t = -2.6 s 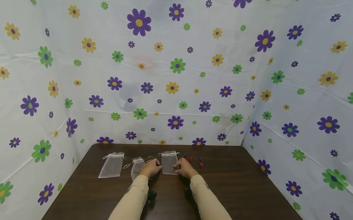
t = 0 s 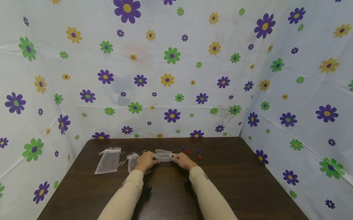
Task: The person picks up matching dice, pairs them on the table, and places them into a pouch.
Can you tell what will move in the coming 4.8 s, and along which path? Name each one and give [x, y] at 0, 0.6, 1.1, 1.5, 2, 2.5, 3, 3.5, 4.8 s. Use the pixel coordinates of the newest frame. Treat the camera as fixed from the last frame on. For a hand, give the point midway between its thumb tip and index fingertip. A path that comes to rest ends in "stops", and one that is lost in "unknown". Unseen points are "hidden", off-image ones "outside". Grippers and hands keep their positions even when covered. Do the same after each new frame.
left hand: [156, 164] [158, 162] [157, 161] [157, 160] [157, 160] [158, 152] [157, 158] [156, 156] [153, 159]
right hand: [172, 164] [171, 164] [172, 164] [172, 163] [172, 163] [170, 163] [170, 162] [168, 164] [197, 149]

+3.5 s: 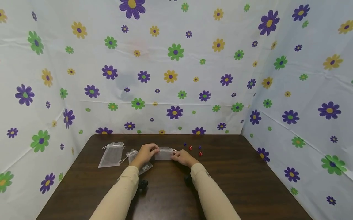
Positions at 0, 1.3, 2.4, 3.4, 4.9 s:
red die: [200, 153] hidden hidden hidden [185, 156]
right hand: [171, 160] [199, 146] [197, 154] [189, 152] [184, 157]

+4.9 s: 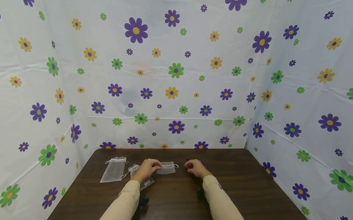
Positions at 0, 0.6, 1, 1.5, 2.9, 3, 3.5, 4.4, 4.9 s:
red die: [193, 162] [193, 162] [193, 162] hidden [192, 160] [191, 160] [190, 167] [190, 169] hidden
right hand: [186, 170] [194, 162] [194, 162] [191, 163] [192, 160] [192, 161] [191, 168] [189, 171] [187, 170]

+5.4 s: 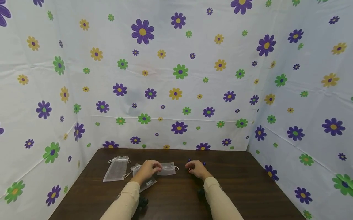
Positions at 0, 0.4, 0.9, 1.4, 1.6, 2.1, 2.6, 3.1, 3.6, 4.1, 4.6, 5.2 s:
right hand: [188, 172] [188, 172] [188, 170] [187, 167] [187, 164] [183, 161] [177, 158] [174, 156] [170, 154] [166, 158] [163, 160] [162, 160]

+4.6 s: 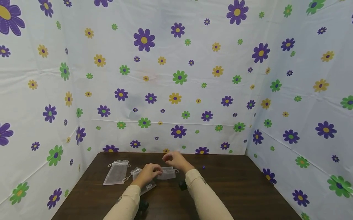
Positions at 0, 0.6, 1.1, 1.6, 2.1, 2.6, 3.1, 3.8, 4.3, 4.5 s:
right hand: [163, 163] [162, 163] [163, 163] [169, 164] [181, 169] [188, 176] [191, 176] stops

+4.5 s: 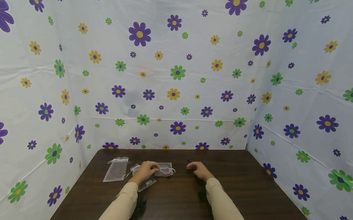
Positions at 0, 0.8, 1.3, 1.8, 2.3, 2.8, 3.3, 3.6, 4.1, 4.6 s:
right hand: [191, 172] [188, 172] [183, 167] [178, 164] [174, 160] [169, 158] [163, 157] [162, 156] [161, 156] [167, 164]

